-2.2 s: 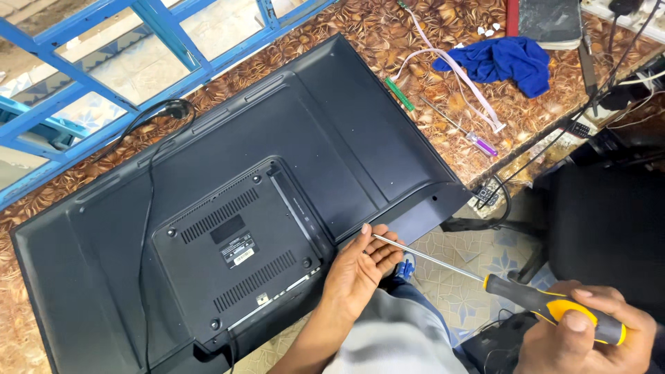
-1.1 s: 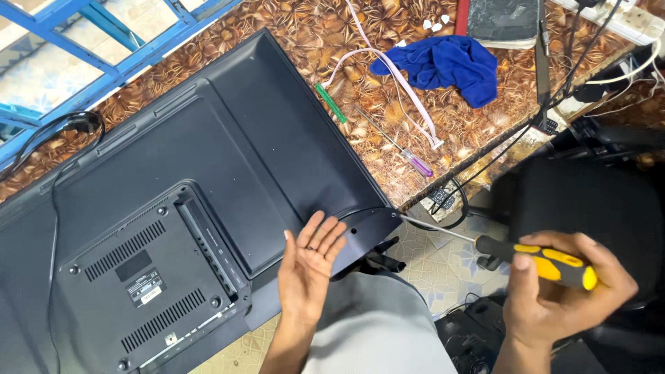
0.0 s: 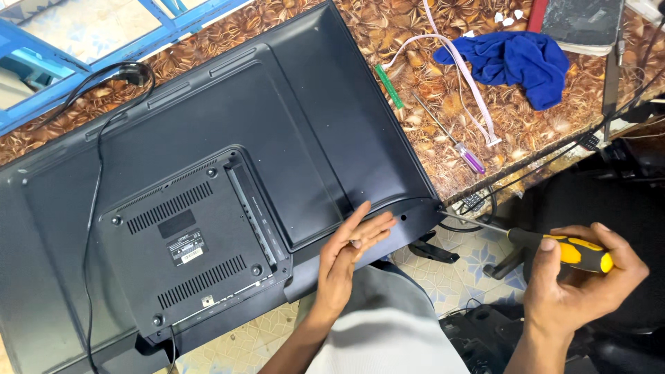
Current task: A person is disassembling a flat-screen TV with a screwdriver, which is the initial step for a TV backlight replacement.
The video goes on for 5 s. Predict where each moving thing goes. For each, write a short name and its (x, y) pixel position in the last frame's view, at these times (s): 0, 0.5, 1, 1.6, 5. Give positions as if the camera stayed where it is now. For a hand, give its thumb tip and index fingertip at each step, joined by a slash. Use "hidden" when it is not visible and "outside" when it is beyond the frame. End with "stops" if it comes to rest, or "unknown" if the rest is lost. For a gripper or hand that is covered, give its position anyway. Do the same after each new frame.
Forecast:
yellow and black screwdriver: (528, 239) (527, 236) (496, 230) (477, 228) hidden
left hand: (358, 244)/(369, 204) (348, 241)/(364, 212) (348, 242)/(365, 213) (351, 238)/(369, 217) (350, 227)/(363, 203)
right hand: (554, 237)/(600, 233) (549, 235)/(588, 229) (499, 246)/(512, 226) (511, 269)/(472, 221) unknown

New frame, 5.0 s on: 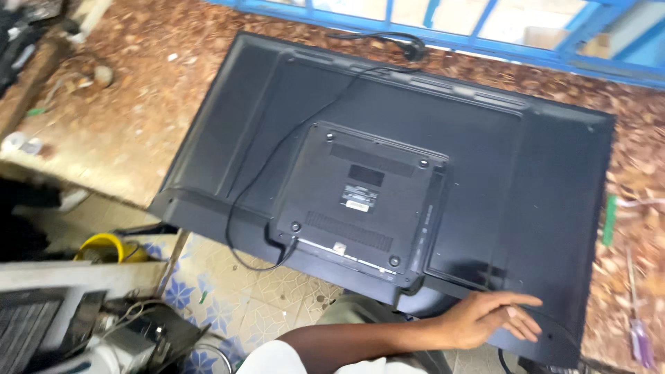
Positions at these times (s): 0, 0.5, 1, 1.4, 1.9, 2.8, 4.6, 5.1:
yellow and black screwdriver: hidden outside outside outside outside outside outside (534, 284)
left hand: (513, 310)/(541, 303) (525, 316)/(542, 313) (528, 315)/(543, 307) (528, 318)/(527, 353) (523, 316)/(499, 333) (537, 352)/(515, 373) (417, 287)/(425, 256) (404, 274)/(415, 270)

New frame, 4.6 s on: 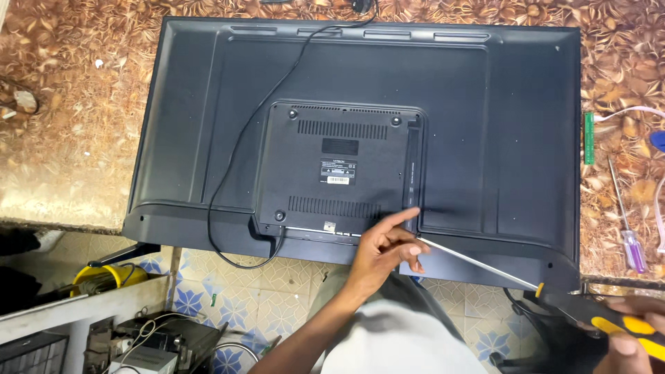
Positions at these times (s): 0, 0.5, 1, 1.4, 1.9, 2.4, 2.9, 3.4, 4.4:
yellow and black screwdriver: (561, 298) (535, 219) (488, 186) (462, 178) (438, 164) (434, 152) (430, 138) (436, 139) (448, 143)
left hand: (418, 248)/(419, 215) (402, 238)/(413, 231) (401, 240)/(411, 232) (401, 240)/(412, 233) (386, 245)/(399, 240) (417, 174)/(413, 164) (405, 159)/(414, 165) (411, 162)/(425, 164) (417, 165)/(428, 159)
right hand: (628, 328)/(636, 309) (574, 230)/(615, 213) (513, 186)/(545, 170) (481, 193)/(489, 160) (458, 169)/(447, 139) (444, 163)/(411, 134) (414, 175)/(401, 106) (422, 159)/(450, 127) (491, 173)/(439, 161)

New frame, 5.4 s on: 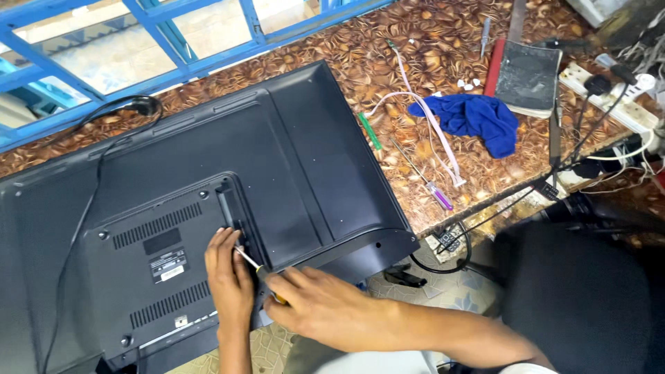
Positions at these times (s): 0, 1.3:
yellow and black screwdriver: (265, 275) (255, 366)
left hand: (234, 253)/(238, 233) outside
right hand: (300, 309)/(278, 303) (274, 367)/(260, 355)

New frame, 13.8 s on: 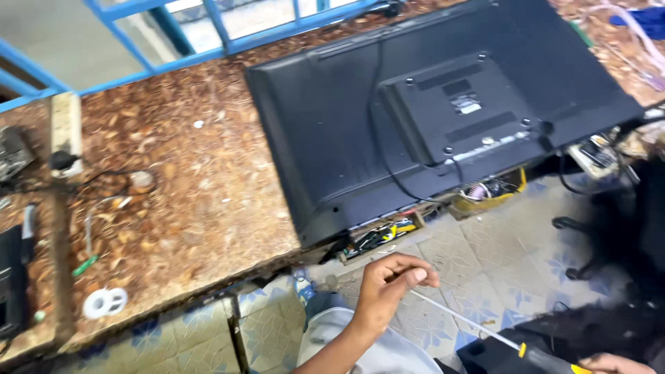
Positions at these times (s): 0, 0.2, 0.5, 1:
yellow and black screwdriver: hidden outside (573, 366) (634, 302)
left hand: (426, 273)/(431, 270) (473, 270)/(477, 267) (512, 236)/(512, 232) (581, 162)/(582, 162)

